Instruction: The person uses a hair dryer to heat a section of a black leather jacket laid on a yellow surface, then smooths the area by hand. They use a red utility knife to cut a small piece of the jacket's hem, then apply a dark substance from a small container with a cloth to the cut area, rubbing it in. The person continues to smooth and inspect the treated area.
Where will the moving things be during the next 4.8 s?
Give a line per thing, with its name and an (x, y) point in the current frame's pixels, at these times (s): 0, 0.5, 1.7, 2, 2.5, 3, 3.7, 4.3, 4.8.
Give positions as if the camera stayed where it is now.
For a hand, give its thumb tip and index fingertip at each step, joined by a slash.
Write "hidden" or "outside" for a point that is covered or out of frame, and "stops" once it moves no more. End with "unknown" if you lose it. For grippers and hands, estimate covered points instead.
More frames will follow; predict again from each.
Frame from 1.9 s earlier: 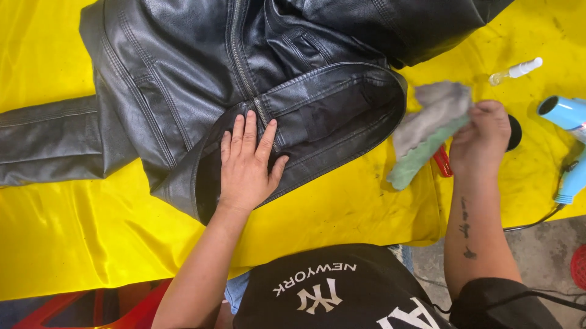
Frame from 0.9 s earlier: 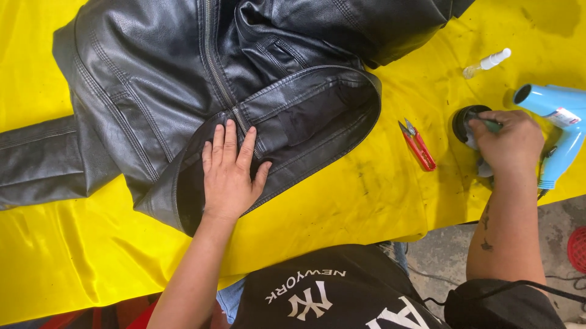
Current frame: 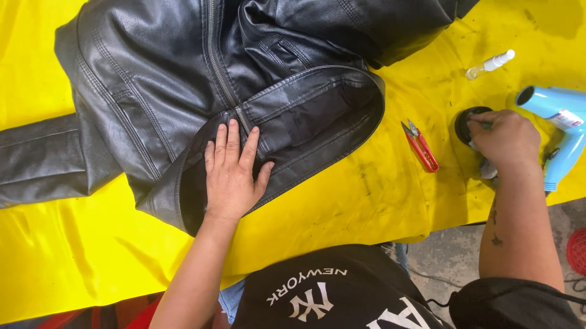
grey and green cloth: (485, 161) (485, 164) (484, 161) (486, 173) (460, 216) (290, 190) (336, 161) (375, 176) (365, 185)
black leather jacket: (223, 85) (223, 85) (223, 85) (223, 85) (223, 85) (226, 107) (230, 104) (246, 100) (238, 110)
left hand: (271, 162)/(255, 128) (272, 163)/(255, 128) (272, 162)/(256, 128) (270, 161)/(257, 128) (259, 160)/(253, 132) (244, 195)/(252, 183) (263, 186)/(261, 170) (288, 199)/(293, 179) (206, 224)/(205, 197)
right hand: (472, 122)/(472, 123) (482, 128)/(471, 124) (483, 130)/(474, 129) (484, 130)/(476, 130) (474, 189)/(469, 190) (278, 198)/(273, 179) (330, 136)/(322, 127) (315, 152)/(312, 152) (299, 170)/(294, 163)

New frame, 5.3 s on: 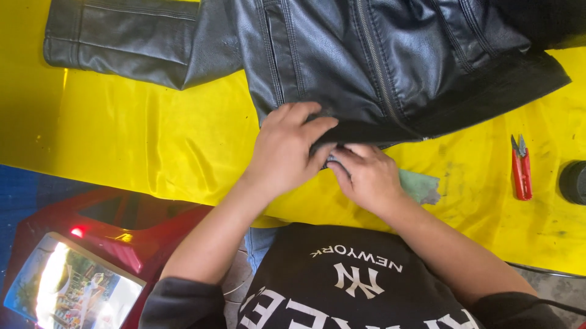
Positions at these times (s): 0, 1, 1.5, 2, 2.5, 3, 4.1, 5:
left hand: (329, 140)/(334, 125) (322, 102)/(318, 105) stops
right hand: (334, 164)/(333, 154) (335, 170)/(328, 160) (340, 163)/(332, 153) (344, 158)/(335, 147) (345, 154)/(338, 144) (340, 169)/(332, 160) (332, 163)/(324, 152) (344, 163)/(335, 151)

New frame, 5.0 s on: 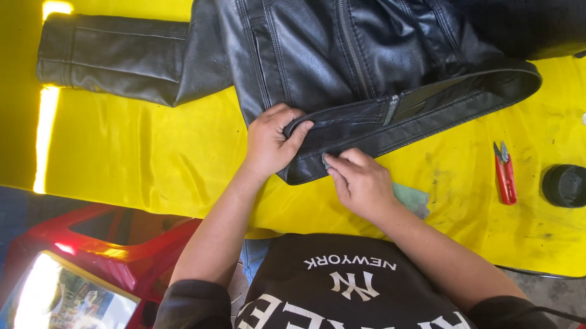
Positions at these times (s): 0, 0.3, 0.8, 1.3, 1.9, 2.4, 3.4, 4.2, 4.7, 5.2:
grey and green cloth: (409, 198) (414, 199) (418, 195) (416, 194) (409, 193) (406, 191) (421, 198) (425, 197) (427, 196) (431, 195)
left hand: (310, 120)/(308, 122) (310, 121)/(309, 122) (310, 122)/(308, 122) (310, 122)/(308, 121) (311, 121)/(309, 121) (311, 121)/(309, 120) (312, 122)/(309, 121) (311, 122)/(309, 122) (347, 152)/(356, 142) (336, 135)/(338, 123)
right hand: (333, 173)/(325, 161) (336, 177)/(327, 166) (342, 164)/(334, 154) (338, 166)/(330, 157) (327, 178)/(319, 173) (322, 178)/(316, 173) (342, 164)/(338, 153) (348, 164)/(343, 156) (346, 170)/(342, 163) (348, 171)/(341, 164)

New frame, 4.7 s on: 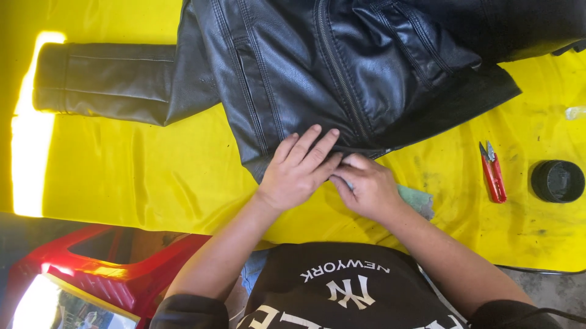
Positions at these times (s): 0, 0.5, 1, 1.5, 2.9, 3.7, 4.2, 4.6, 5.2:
grey and green cloth: (414, 200) (417, 199) (405, 213) outside (558, 229) (555, 230) (561, 237) (568, 240) (398, 215)
left hand: (331, 162)/(339, 152) (321, 146)/(323, 133) (327, 152)/(325, 134) (332, 150)/(329, 136) (332, 148)/(328, 133) (331, 149)/(329, 133) (332, 149)/(330, 134) (331, 150)/(328, 134) (326, 150)/(324, 137)
right hand: (333, 179)/(330, 172) (336, 180)/(329, 173) (373, 184)/(366, 179) outside (574, 185)/(566, 177) (566, 186)/(566, 181) (578, 193)/(574, 184) outside (375, 176)/(367, 167)

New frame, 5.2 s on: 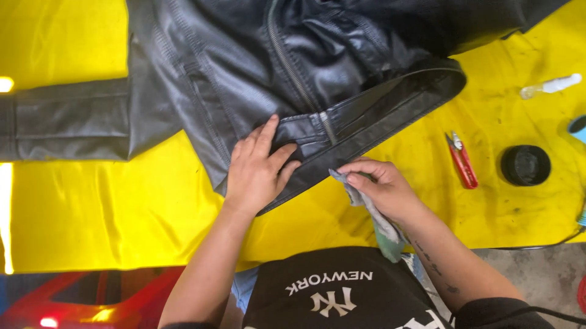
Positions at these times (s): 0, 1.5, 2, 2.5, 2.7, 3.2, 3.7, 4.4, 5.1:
grey and green cloth: (375, 216) (305, 172) (306, 176) (314, 179) (327, 170) (329, 177) (304, 178) (326, 171) (320, 187)
right hand: (348, 179)/(339, 171) (313, 187)/(304, 177) (313, 188)/(305, 179) (321, 186)/(311, 181) (325, 176)/(317, 164) (323, 181)/(316, 169) (308, 188)/(300, 181) (322, 176)/(317, 166) (315, 185)/(309, 179)

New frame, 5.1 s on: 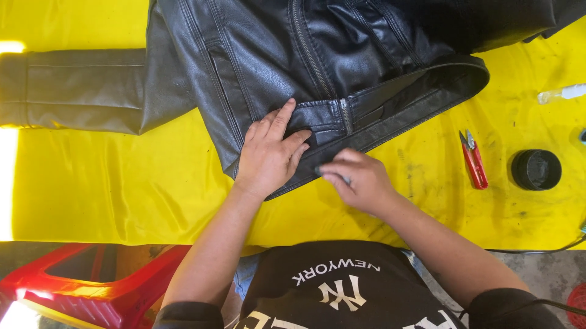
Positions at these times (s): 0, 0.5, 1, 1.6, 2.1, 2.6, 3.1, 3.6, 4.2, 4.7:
grey and green cloth: (331, 175) (336, 173) (407, 188) (543, 213) (539, 215) (547, 217) (541, 221) (540, 221) (538, 222) (535, 224)
right hand: (326, 172)/(320, 166) (323, 174)/(318, 166) (386, 156)/(384, 149) (558, 169)/(563, 162) (548, 168)/(548, 158) (524, 169)/(544, 159) (516, 180)/(539, 159) (516, 180)/(538, 161) (516, 180)/(536, 165) (516, 178)/(536, 166)

